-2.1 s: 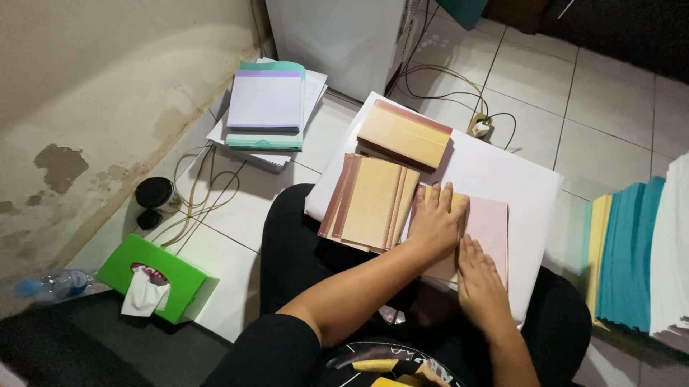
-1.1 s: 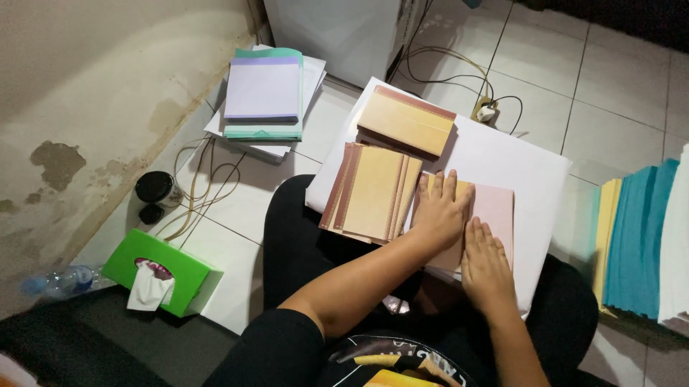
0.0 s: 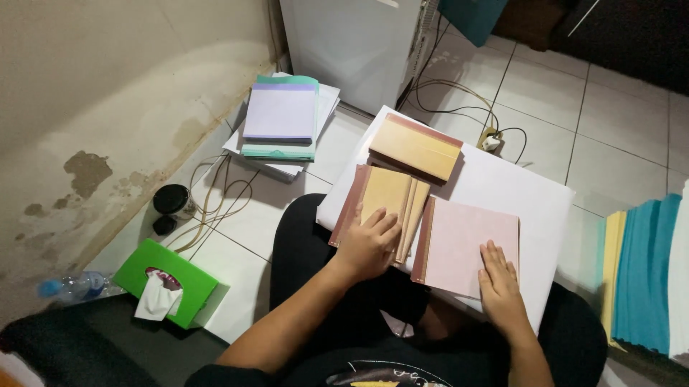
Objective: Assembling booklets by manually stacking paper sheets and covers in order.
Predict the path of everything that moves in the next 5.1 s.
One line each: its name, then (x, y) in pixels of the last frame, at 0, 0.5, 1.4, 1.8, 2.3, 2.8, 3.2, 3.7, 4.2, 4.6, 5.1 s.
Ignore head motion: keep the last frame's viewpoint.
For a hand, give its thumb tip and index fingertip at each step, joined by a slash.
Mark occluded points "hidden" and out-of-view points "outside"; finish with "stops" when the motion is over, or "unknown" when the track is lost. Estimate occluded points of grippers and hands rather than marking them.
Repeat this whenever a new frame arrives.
yellow and brown booklet cover: (466, 247) (466, 247) (461, 238) (450, 230) (435, 225) (442, 238) (449, 243) (457, 242) (467, 246) (460, 240) (479, 241)
left hand: (393, 246)/(400, 226) (479, 280)/(482, 240) (477, 303)/(476, 246) (470, 277)/(477, 244) (473, 245)/(480, 223) (468, 225)/(476, 202) (461, 226)/(468, 204) (463, 228)/(467, 204) (476, 228)/(479, 202) (471, 264)/(479, 234) (458, 272)/(490, 256)
right hand: (483, 271)/(482, 245) (485, 275)/(486, 244) (514, 280)/(522, 257) (513, 269)/(486, 249) (461, 277)/(467, 244) (474, 296)/(467, 264) (472, 278)/(471, 247) (474, 241)/(472, 215) (473, 284)/(474, 256) (498, 257)/(488, 244) (501, 254)/(492, 242)

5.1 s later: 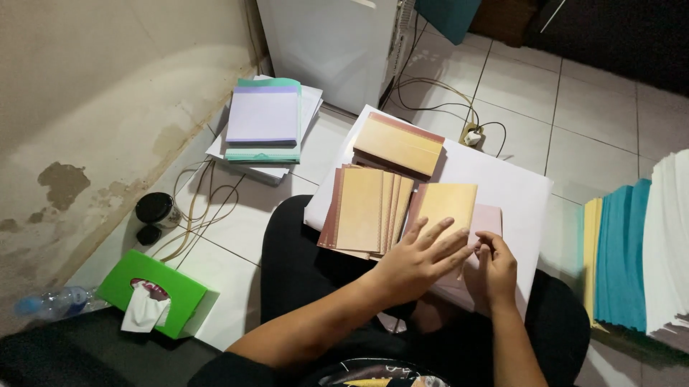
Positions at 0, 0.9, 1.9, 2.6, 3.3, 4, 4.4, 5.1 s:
yellow and brown booklet cover: (441, 224) (369, 208) hidden hidden hidden hidden hidden hidden
bundle of folded yellow covers: (366, 212) (371, 213) (369, 195) (386, 203) (371, 207) (380, 210) stops
left hand: (445, 266)/(474, 248) (339, 196)/(325, 183) (342, 206)/(341, 189) (370, 207)/(366, 184) (341, 210)/(324, 175) (350, 213)/(341, 195) (345, 206)/(344, 195) (356, 204)/(365, 200)
right hand: (486, 246)/(477, 235) (405, 221)/(412, 209) (374, 205)/(378, 212) (387, 223)/(387, 192) (364, 224)/(346, 174) (411, 231)/(401, 189) (401, 214)/(400, 204) (376, 202)/(374, 199)

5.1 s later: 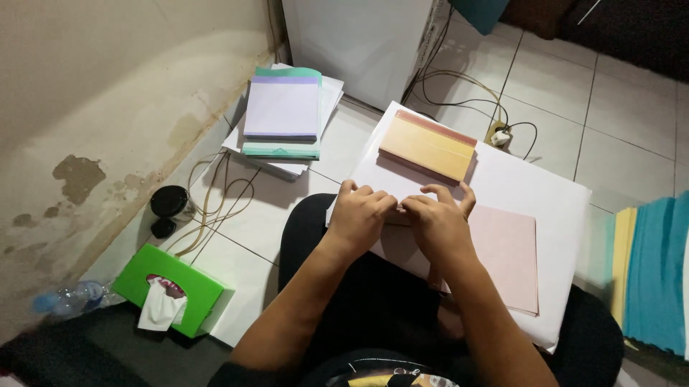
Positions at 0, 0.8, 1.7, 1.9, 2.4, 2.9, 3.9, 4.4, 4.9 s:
bundle of folded yellow covers: (403, 213) (427, 207) (393, 183) (409, 181) (446, 143) (435, 146) (392, 169) hidden hidden
thick stack of folded yellow covers: (427, 147) (427, 147) (427, 147) (427, 147) (427, 147) (431, 142) (390, 136) (390, 174) (391, 167)
left hand: (383, 208)/(392, 204) (387, 205)/(390, 201) (391, 201)/(391, 178) (402, 203)/(395, 182) (393, 114)/(391, 120) (399, 138)/(386, 126) (357, 169)/(354, 145) (376, 207)/(352, 153) (371, 202)/(368, 170)
right hand: (405, 208)/(403, 204) (427, 232)/(446, 192) (410, 224)/(417, 212) (424, 216)/(434, 208) (475, 149)/(478, 147) (464, 164)/(469, 160) (417, 168)/(442, 145) (433, 216)/(435, 175) (432, 207)/(429, 172)

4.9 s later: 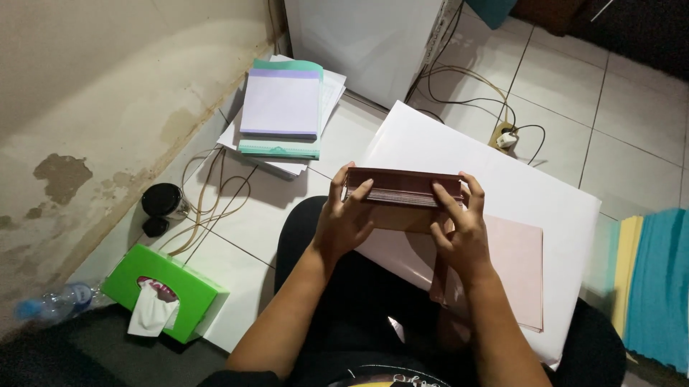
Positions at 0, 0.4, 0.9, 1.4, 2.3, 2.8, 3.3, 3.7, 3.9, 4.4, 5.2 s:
thick stack of folded yellow covers: (404, 196) (401, 197) (407, 194) (411, 198) (407, 190) (448, 139) (446, 140) (448, 141) (446, 140) (444, 139) (439, 137)
left hand: (373, 213)/(371, 180) (379, 211)/(356, 166) (380, 215)/(364, 168) (377, 215)/(361, 164) (375, 198)/(363, 174) (409, 124)/(397, 112) (451, 138)/(448, 119) (450, 140)/(447, 120) (452, 141)/(448, 120) (452, 140)/(448, 119) (445, 217)/(448, 196)
right hand: (438, 220)/(436, 184) (431, 224)/(447, 174) (405, 223)/(407, 166) (448, 229)/(450, 187) (428, 211)/(439, 190) (462, 152)/(468, 152) (461, 149)/(471, 154) (461, 155)/(477, 130) (464, 158)/(473, 134) (462, 157)/(472, 135) (460, 154)/(473, 133)

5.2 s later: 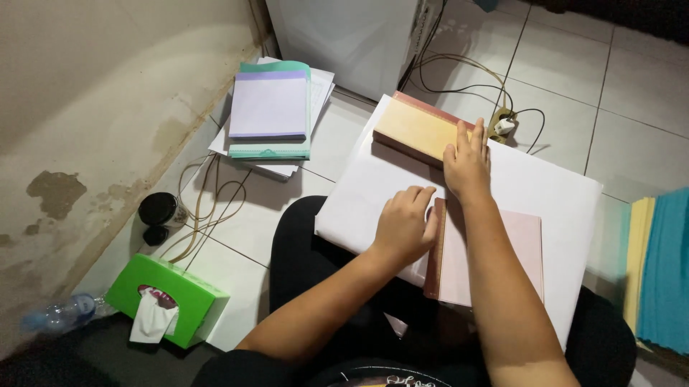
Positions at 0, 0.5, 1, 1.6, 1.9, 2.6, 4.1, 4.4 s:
yellow and brown booklet cover: (484, 256) (484, 256) (484, 262) (514, 273) (507, 261) (513, 264) (482, 254) (481, 257)
stack of unfolded pink sheets: (484, 256) (484, 256) (485, 267) (522, 289) (519, 284) (539, 309) stops
left hand: (433, 212)/(435, 191) (449, 254)/(447, 217) (446, 327)/(468, 265) (476, 307)/(483, 304) (515, 291)/(517, 273) (507, 281)/(524, 258) (512, 243)/(522, 215) (502, 243)/(517, 217)
right hand: (449, 146)/(462, 123) (525, 272)/(552, 256) (514, 290)/(548, 273) (569, 303)/(575, 278) (556, 292)/(564, 270) (563, 298)/(580, 270) (499, 297)/(505, 264) (504, 275)/(507, 244)

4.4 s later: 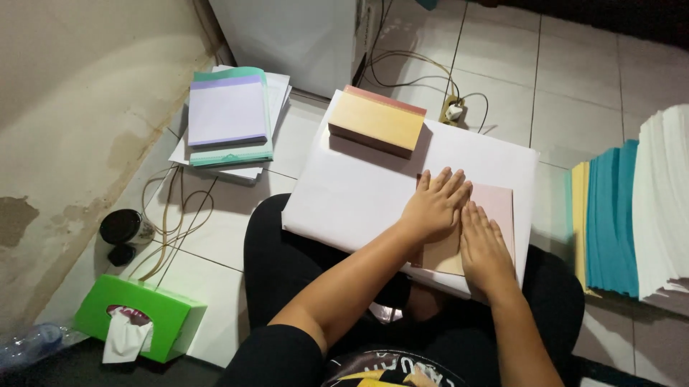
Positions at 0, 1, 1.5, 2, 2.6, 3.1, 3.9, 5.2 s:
yellow and brown booklet cover: (441, 226) (443, 224) (366, 212) (351, 206) stops
yellow and brown booklet cover: (494, 215) (494, 215) (494, 215) (494, 215) (461, 246) (458, 244) (428, 243) (438, 228)
left hand: (457, 208)/(467, 183) (457, 224)/(475, 199) (385, 263)/(398, 229) (455, 230)/(467, 204) (470, 244)/(471, 211) (468, 245)/(467, 216) (453, 217)/(447, 183) (462, 202)/(459, 174)
right hand: (463, 238)/(463, 210) (474, 244)/(467, 218) (458, 236)/(463, 213) (469, 238)/(469, 211) (500, 242)/(520, 227) (511, 239)/(514, 216) (468, 244)/(464, 218) (472, 248)/(466, 215)

